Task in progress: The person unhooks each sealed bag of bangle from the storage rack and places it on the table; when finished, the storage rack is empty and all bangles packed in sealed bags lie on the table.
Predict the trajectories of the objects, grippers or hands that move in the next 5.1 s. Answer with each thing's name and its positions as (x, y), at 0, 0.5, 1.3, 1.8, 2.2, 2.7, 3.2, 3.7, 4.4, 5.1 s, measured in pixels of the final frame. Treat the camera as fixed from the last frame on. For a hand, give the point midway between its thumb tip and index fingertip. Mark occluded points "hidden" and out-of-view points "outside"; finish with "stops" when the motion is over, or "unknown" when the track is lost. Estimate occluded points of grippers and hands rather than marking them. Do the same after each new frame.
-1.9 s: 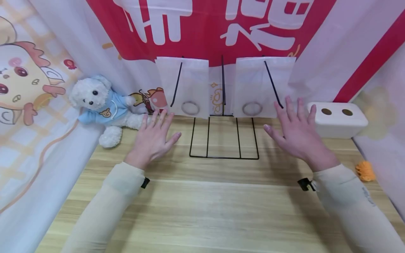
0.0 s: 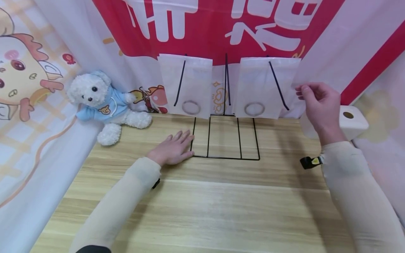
sealed bag with brownish bangle: (265, 88) (265, 88) (265, 88) (264, 88) (264, 88) (266, 88) (267, 89) (267, 90) (269, 98) (270, 105)
right hand: (297, 85) (296, 82) (294, 69) (292, 67) (292, 66) (293, 65) (294, 66) (294, 68) (298, 72) (302, 80)

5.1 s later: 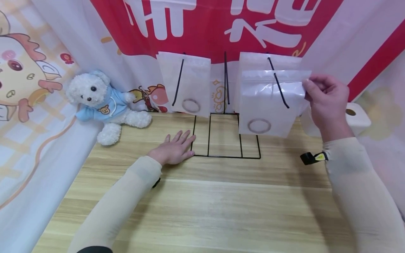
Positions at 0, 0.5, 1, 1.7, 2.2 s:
sealed bag with brownish bangle: (270, 103) (273, 111) (275, 116) (279, 126) (282, 133)
right hand: (303, 77) (307, 86) (309, 92) (314, 103) (318, 108)

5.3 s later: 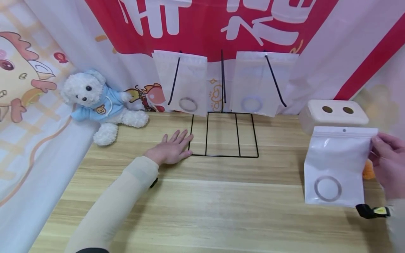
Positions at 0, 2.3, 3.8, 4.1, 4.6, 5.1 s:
sealed bag with brownish bangle: (337, 167) (310, 166) stops
right hand: (368, 134) (347, 133) (312, 85) (306, 77) (296, 68) (290, 61)

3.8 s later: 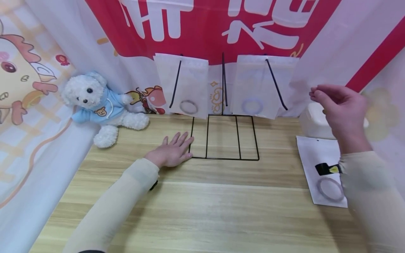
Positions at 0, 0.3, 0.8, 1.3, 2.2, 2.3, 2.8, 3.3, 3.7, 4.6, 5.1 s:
sealed bag with lavender bangle: (263, 86) (263, 86) (263, 86) (263, 86) (261, 86) (260, 86) (262, 87) (262, 88) (264, 93) (268, 103) (271, 111)
right hand: (312, 88) (307, 81) (297, 71) (290, 65) (290, 62) (291, 62) (292, 60) (292, 61) (295, 62) (302, 75) (305, 83)

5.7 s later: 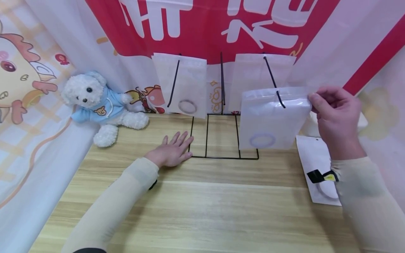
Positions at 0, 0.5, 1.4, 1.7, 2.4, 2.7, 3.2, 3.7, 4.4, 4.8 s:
sealed bag with lavender bangle: (274, 118) (277, 125) (284, 134) (292, 142) (307, 165) (304, 160) (296, 162) (291, 164) (286, 165) (284, 165)
right hand: (309, 91) (312, 99) (323, 109) (333, 119) (349, 146) (344, 141) (325, 133) (309, 132) (301, 133) (298, 134)

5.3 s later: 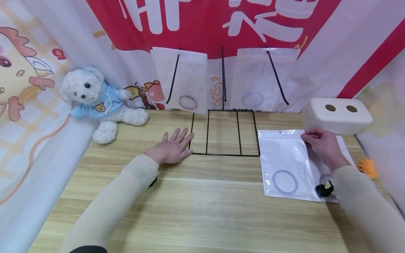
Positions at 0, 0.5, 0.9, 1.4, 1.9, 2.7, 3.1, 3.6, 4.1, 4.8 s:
sealed bag with pale lavender bangle: (263, 79) (263, 79) (263, 79) (263, 79) (263, 79) (263, 79) (263, 81) (263, 81) (263, 85) (266, 96)
right hand: (298, 134) (298, 134) (300, 133) (307, 120) (304, 93) (295, 59) (290, 54) (289, 54) (291, 58) (296, 69)

